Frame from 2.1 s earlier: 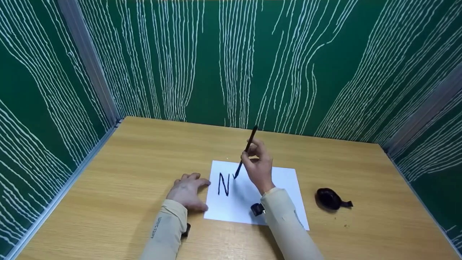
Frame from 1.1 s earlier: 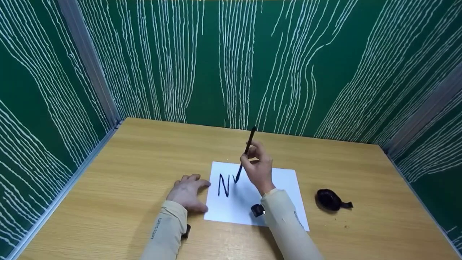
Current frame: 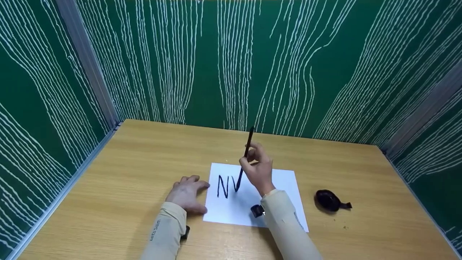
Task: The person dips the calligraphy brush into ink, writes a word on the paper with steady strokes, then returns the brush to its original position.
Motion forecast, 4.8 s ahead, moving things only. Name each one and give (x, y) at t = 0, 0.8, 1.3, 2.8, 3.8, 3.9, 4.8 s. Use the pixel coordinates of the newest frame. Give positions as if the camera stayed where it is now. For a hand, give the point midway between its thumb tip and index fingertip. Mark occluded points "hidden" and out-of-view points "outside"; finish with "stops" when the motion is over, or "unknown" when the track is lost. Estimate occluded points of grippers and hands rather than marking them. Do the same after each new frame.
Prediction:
black calligraphy brush: (245, 159) (244, 160) (244, 161) (249, 157) (251, 154) (251, 154) (260, 149)
right hand: (253, 150) (253, 152) (252, 152) (257, 148) (260, 146) (260, 146) (268, 143)

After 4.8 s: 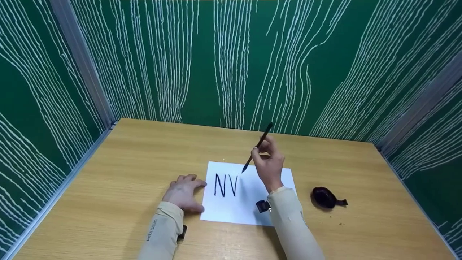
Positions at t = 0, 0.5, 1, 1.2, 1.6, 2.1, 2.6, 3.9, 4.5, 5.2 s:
black calligraphy brush: (257, 147) (257, 149) (256, 150) (256, 150) (256, 150) (256, 151) (256, 153) (253, 158) (265, 151) (268, 153)
right hand: (266, 141) (265, 143) (265, 143) (264, 143) (264, 144) (265, 144) (265, 145) (262, 147) (275, 143) (279, 147)

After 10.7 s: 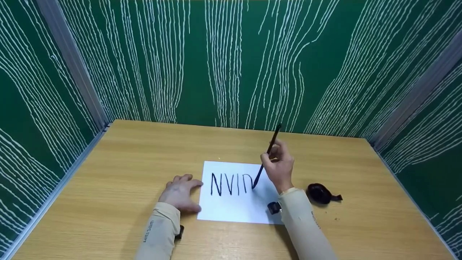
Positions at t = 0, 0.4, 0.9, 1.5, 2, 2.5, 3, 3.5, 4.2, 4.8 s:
black calligraphy brush: (267, 155) (265, 157) (261, 158) (259, 158) (265, 155) (278, 152) (275, 152) (274, 153) (274, 155) (274, 158)
right hand: (276, 146) (274, 148) (271, 149) (269, 149) (276, 146) (287, 146) (284, 147) stops

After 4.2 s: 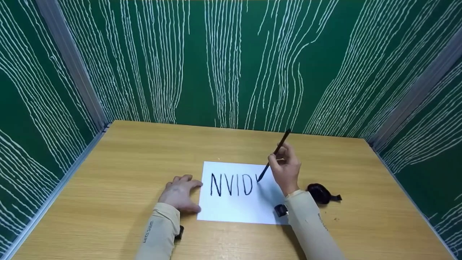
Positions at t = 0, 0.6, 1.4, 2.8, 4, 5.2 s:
black calligraphy brush: (274, 155) (274, 159) (283, 154) (281, 152) (280, 158) (286, 151)
right hand: (284, 148) (283, 150) (293, 146) (291, 146) (291, 148) (295, 145)

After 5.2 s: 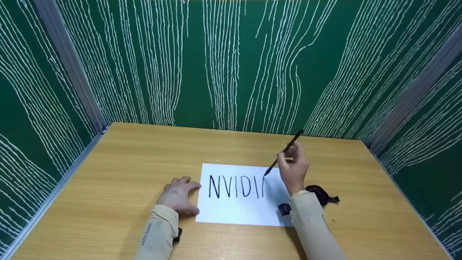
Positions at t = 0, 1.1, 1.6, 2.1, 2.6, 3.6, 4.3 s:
black calligraphy brush: (284, 152) (284, 156) (285, 160) (289, 156) (283, 156) (287, 157) (294, 151)
right hand: (293, 147) (294, 148) (295, 148) (299, 147) (293, 147) (297, 147) (307, 142)

